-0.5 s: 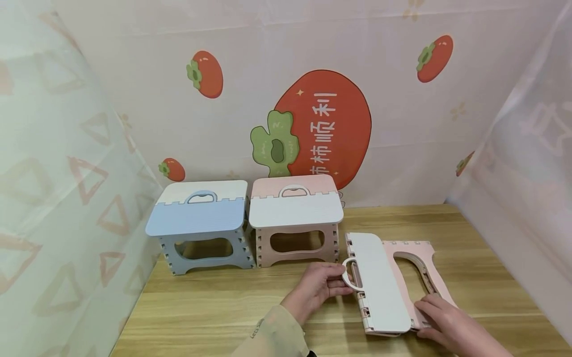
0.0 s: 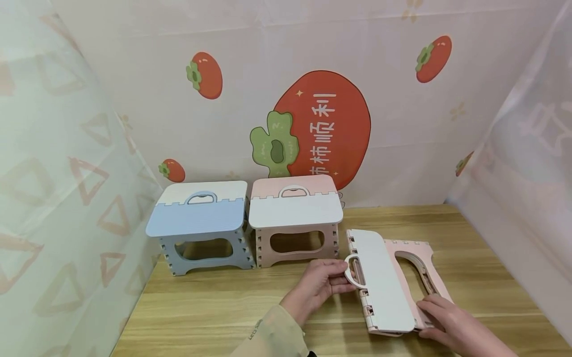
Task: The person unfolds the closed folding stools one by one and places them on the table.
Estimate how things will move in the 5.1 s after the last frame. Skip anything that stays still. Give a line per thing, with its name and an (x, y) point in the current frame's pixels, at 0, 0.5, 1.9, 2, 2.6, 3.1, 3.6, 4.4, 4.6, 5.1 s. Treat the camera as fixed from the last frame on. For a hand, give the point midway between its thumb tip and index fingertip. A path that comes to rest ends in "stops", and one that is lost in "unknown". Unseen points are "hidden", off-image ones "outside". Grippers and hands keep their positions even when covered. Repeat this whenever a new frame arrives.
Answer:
pink and white folding stool: (398, 283) (397, 281) (392, 273) (392, 272) (390, 270) (388, 268) stops
left hand: (347, 267) (348, 263) (355, 247) (356, 246) (358, 239) (359, 233) (359, 229) (362, 223) (363, 221) (367, 221)
right hand: (414, 325) (414, 323) (408, 318) (407, 318) (402, 316) (397, 315) (392, 314) (388, 313) stops

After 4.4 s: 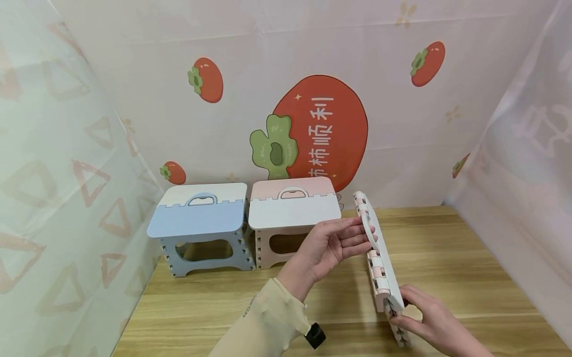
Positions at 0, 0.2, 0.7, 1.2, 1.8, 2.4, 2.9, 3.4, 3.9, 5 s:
pink and white folding stool: (382, 265) (383, 265) (383, 265) (384, 262) (386, 260) (386, 257) stops
left hand: (359, 222) (360, 221) (364, 221) (368, 218) (374, 217) (381, 218) (382, 219) (365, 224) (359, 255) (375, 288)
right hand: (385, 311) (384, 311) (384, 310) (385, 307) (381, 302) (379, 299) (378, 296) (378, 295) stops

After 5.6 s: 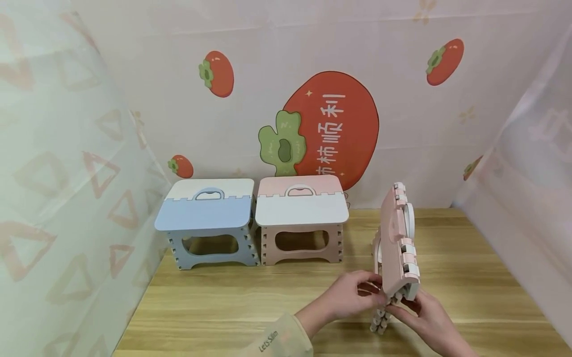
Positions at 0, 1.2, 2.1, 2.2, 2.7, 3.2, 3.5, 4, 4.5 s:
right hand: (385, 290) (386, 295) (388, 297) (391, 298) (398, 300) (404, 300) (409, 298) (415, 300) (419, 299)

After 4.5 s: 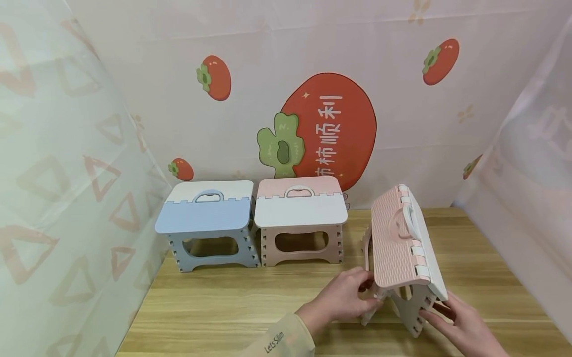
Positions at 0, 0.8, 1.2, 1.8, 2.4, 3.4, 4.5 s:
right hand: (418, 299) (426, 300) (428, 300) (432, 299) (435, 299) (439, 298) (440, 300)

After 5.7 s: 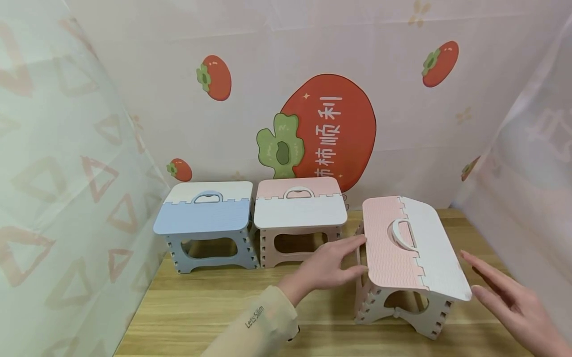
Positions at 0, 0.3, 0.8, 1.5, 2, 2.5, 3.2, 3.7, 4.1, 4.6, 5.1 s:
pink and white folding stool: (409, 261) (410, 261) (409, 261) (408, 261) (408, 261) (408, 260) (409, 260) (410, 258) (412, 258) (407, 251) (409, 249)
left hand: (364, 254) (378, 255) (397, 257) (395, 259) (395, 258) (396, 259) (405, 285) (423, 309) (418, 301) (401, 278) (392, 268)
right hand: (465, 272) (450, 269) (436, 264) (428, 266) (427, 265) (429, 265) (428, 252) (424, 235) (428, 234) (437, 237) (440, 240)

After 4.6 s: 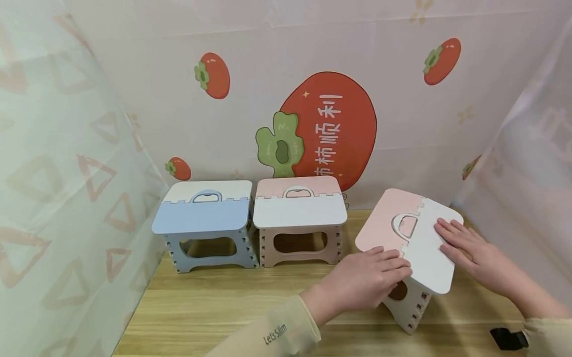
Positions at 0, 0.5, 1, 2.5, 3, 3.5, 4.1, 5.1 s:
pink and white folding stool: (408, 252) (409, 250) (412, 250) (418, 253) (417, 252) (418, 250) (419, 249) (423, 249)
left hand: (401, 279) (392, 269) (392, 269) (395, 268) (397, 269) (392, 263) stops
right hand: (437, 237) (441, 240) (441, 243) (446, 250) (446, 251) (446, 256) (442, 261) (440, 265)

